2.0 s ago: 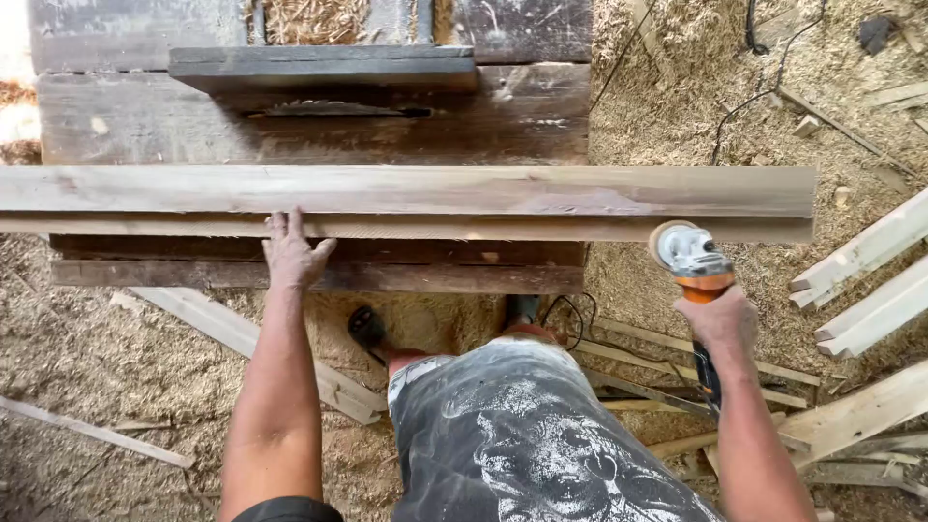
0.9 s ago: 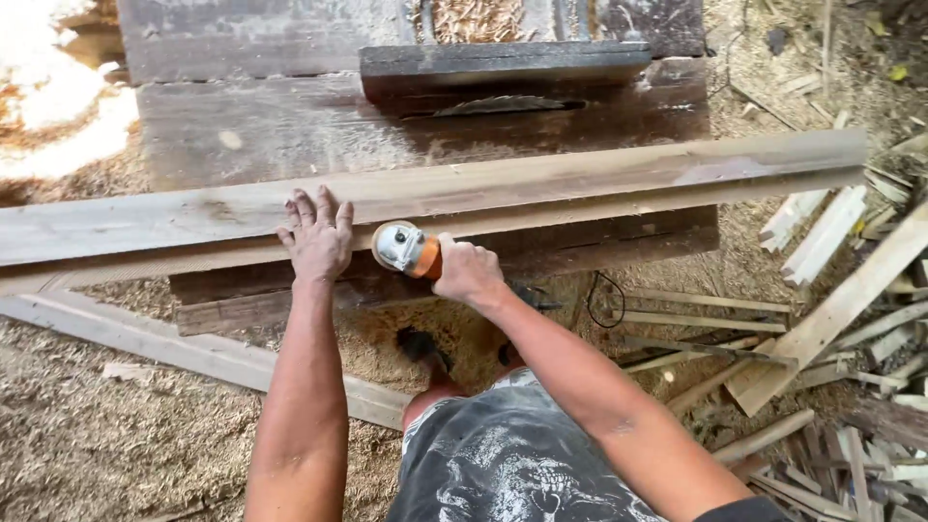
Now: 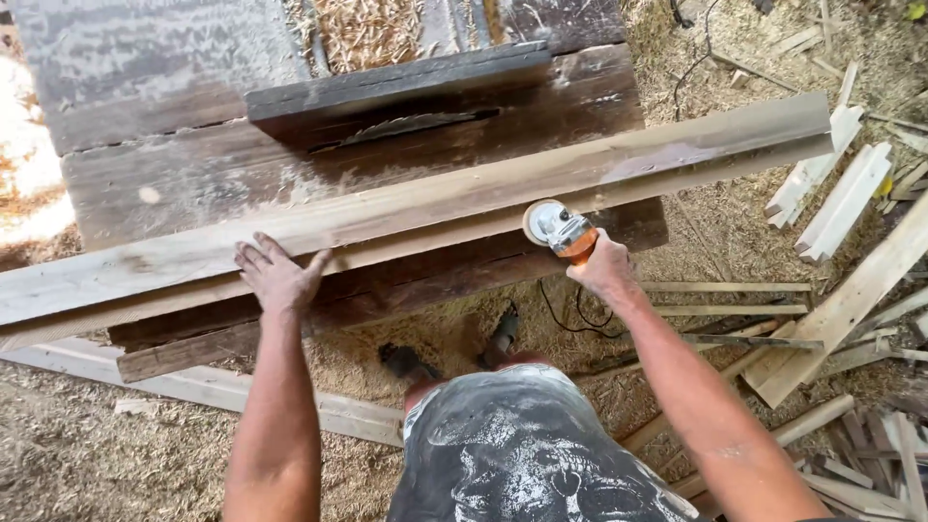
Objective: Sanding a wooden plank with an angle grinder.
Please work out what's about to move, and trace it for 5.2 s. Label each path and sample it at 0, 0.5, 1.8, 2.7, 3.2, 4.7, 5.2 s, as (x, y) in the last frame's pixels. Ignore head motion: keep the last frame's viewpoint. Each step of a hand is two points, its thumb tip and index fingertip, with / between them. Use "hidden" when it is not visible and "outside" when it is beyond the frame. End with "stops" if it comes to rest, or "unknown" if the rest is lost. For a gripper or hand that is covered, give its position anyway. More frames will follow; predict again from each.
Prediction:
orange and black angle grinder: (581, 246) (728, 206) (552, 242) (408, 270) (402, 269) (633, 217) (731, 169)
left hand: (331, 253)/(254, 233) (386, 232)/(303, 236) (386, 254)/(326, 246) (302, 338)/(252, 333) (296, 292)/(235, 287) (316, 267)/(242, 281) (476, 248)/(457, 222)
right hand: (569, 270)/(586, 241) (703, 226)/(737, 214) (544, 267)/(565, 238) (409, 292)/(421, 261) (414, 293)/(414, 259) (631, 245)/(647, 213) (707, 200)/(733, 187)

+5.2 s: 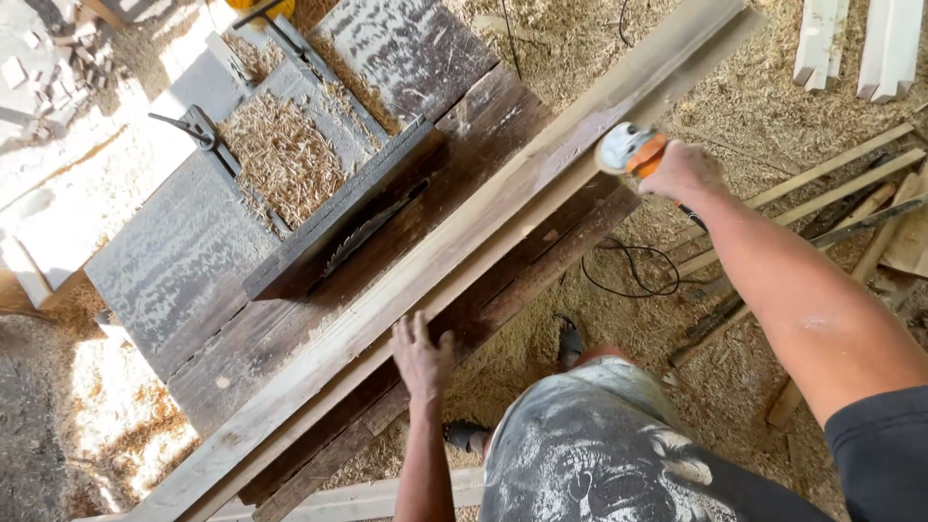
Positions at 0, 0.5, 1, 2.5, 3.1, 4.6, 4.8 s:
orange and black angle grinder: (652, 158) (615, 197) (524, 272) (321, 440) (446, 349) (339, 444) (289, 499)
left hand: (447, 334)/(425, 318) (455, 342)/(417, 305) (371, 411)/(322, 390) (257, 508)/(213, 489) (360, 437)/(316, 405) outside outside
right hand: (645, 195)/(666, 171) (610, 220)/(630, 194) (525, 302)/(536, 272) (339, 454)/(337, 432) (452, 376)/(457, 339) (341, 476)/(350, 433) outside/(299, 486)

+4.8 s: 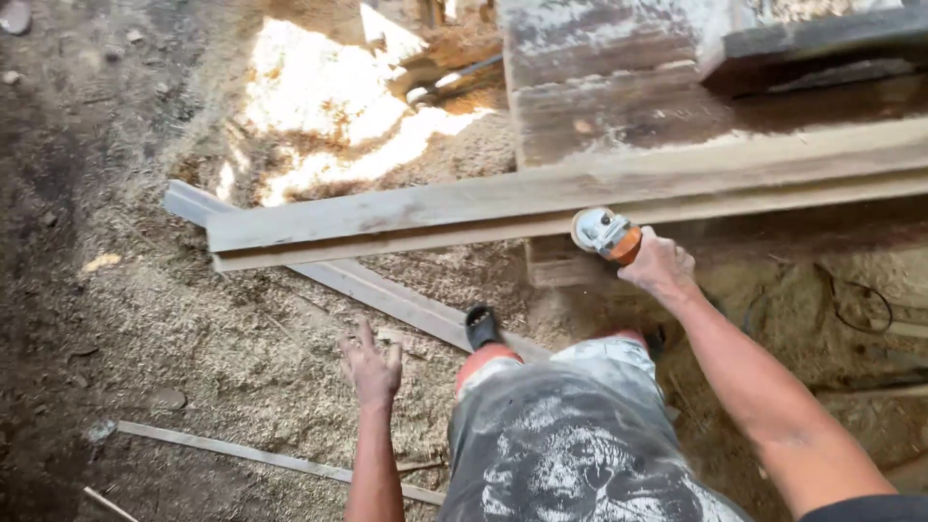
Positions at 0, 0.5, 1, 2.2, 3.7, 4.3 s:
orange and black angle grinder: (628, 246) (471, 258) (574, 244) (855, 244) (396, 278) (447, 275)
left hand: (396, 343)/(354, 313) (374, 372)/(341, 340) (401, 367)/(373, 334) (418, 341)/(389, 307) (274, 336)/(250, 311) (289, 338)/(261, 314)
right hand: (620, 271)/(641, 242) (479, 284)/(484, 252) (570, 264)/(588, 240) (824, 252)/(867, 256) (392, 292)/(405, 273) (439, 293)/(458, 273)

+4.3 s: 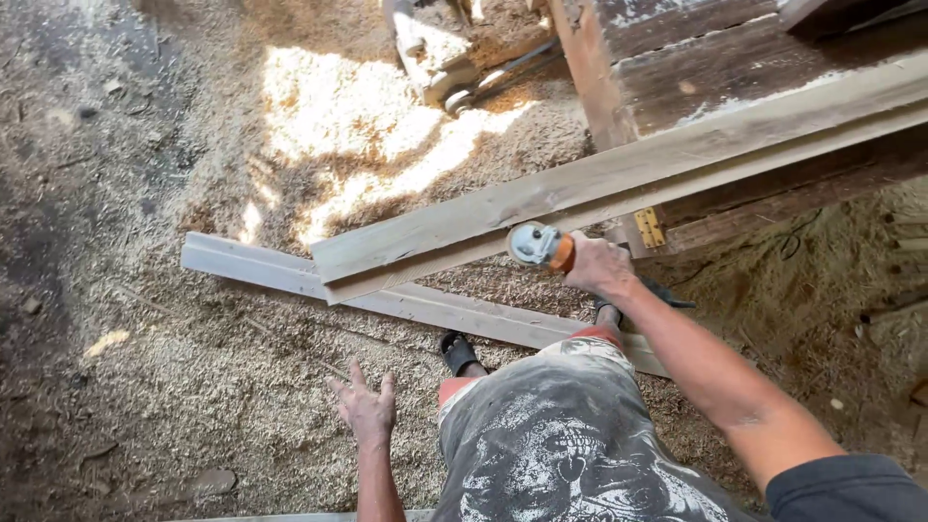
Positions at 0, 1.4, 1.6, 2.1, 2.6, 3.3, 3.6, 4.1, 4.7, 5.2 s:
orange and black angle grinder: (566, 255) (725, 218) (684, 222) (593, 238) (489, 258) (497, 251) (572, 235) (689, 203) (523, 288) (489, 284)
left hand: (389, 374)/(348, 357) (450, 343)/(413, 319) (427, 344)/(390, 321) (392, 365)/(352, 349) (372, 388)/(332, 379) (372, 436)/(334, 434) (370, 439)/(330, 437) (377, 465)/(337, 458) (348, 285)/(332, 274) (402, 229)/(405, 217)
right hand: (564, 275)/(574, 251) (706, 238)/(733, 217) (669, 245)/(693, 218) (584, 265)/(601, 231) (493, 270)/(492, 246) (491, 268)/(506, 243) (560, 263)/(572, 227) (657, 217)/(693, 207) (519, 295)/(532, 271) (490, 300)/(498, 276)

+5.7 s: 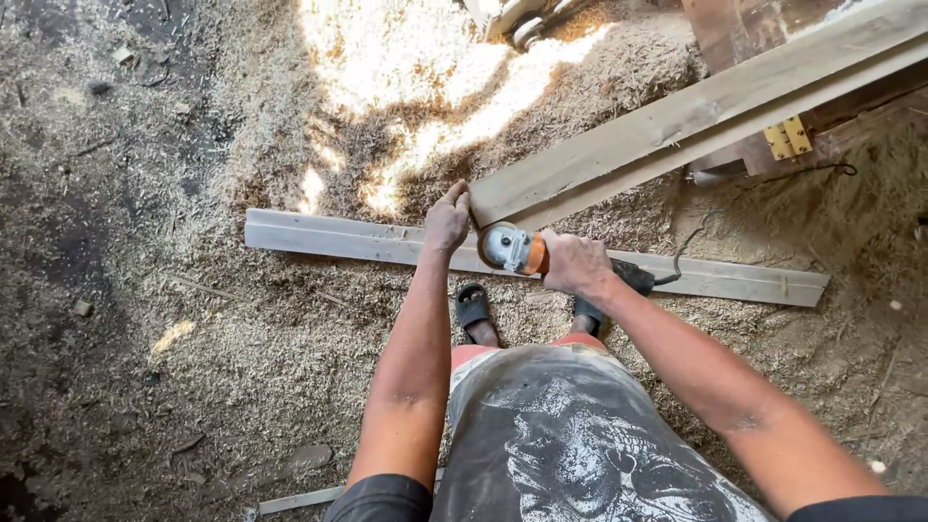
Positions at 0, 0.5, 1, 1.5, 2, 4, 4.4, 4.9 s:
orange and black angle grinder: (542, 255) (610, 235) (668, 218) (578, 250) (645, 227) (772, 216) (679, 188) (624, 212)
left hand: (466, 194)/(463, 183) (466, 195)/(465, 184) (469, 194)/(474, 183) (481, 187)/(486, 174) (483, 186)/(486, 175) (445, 280)/(445, 265) (464, 258)/(462, 260) (471, 258)/(472, 253)
right hand: (546, 269)/(543, 241) (599, 255)/(614, 231) (649, 236)/(680, 219) (582, 268)/(586, 238) (645, 241)/(652, 222) (759, 213)/(761, 206) (661, 211)/(684, 188) (610, 236)/(629, 202)

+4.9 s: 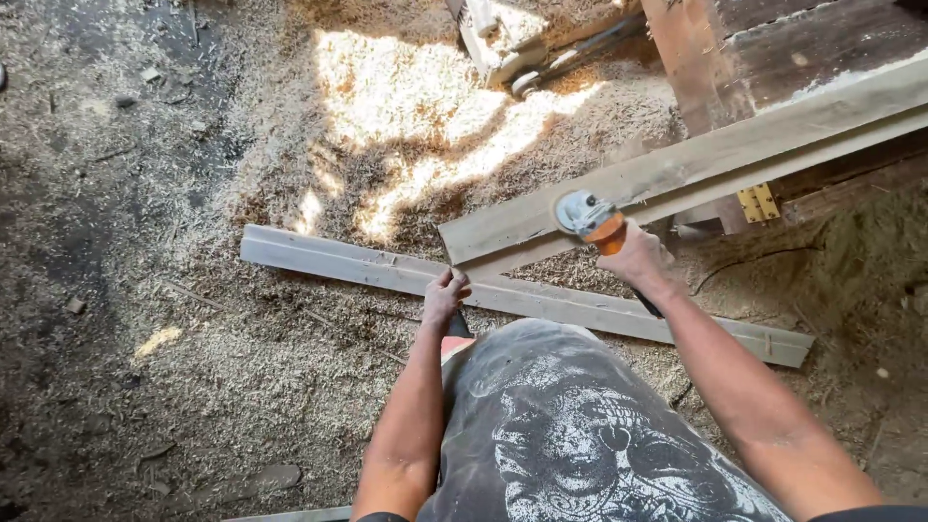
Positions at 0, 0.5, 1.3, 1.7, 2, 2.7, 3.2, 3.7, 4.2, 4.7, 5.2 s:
orange and black angle grinder: (612, 235) (529, 249) (609, 243) (661, 229) (719, 208) (690, 188) (554, 219) (495, 230) (643, 187) (731, 179) (569, 223)
left hand: (464, 271)/(466, 267) (473, 282)/(464, 257) (460, 277)/(455, 259) (456, 278)/(449, 262) (450, 278)/(444, 266) (456, 279)/(451, 269) (458, 279)/(453, 267) (459, 283)/(452, 268) (449, 278)/(446, 267) (443, 266)/(404, 252) (473, 243)/(443, 224)
right hand: (597, 256)/(617, 227) (530, 274)/(537, 239) (600, 272)/(615, 234) (648, 260)/(663, 223) (699, 237)/(717, 209) (675, 217)/(695, 187) (559, 245)/(556, 209) (494, 260)/(496, 219) (628, 216)/(645, 180) (700, 194)/(732, 188) (575, 241)/(582, 213)

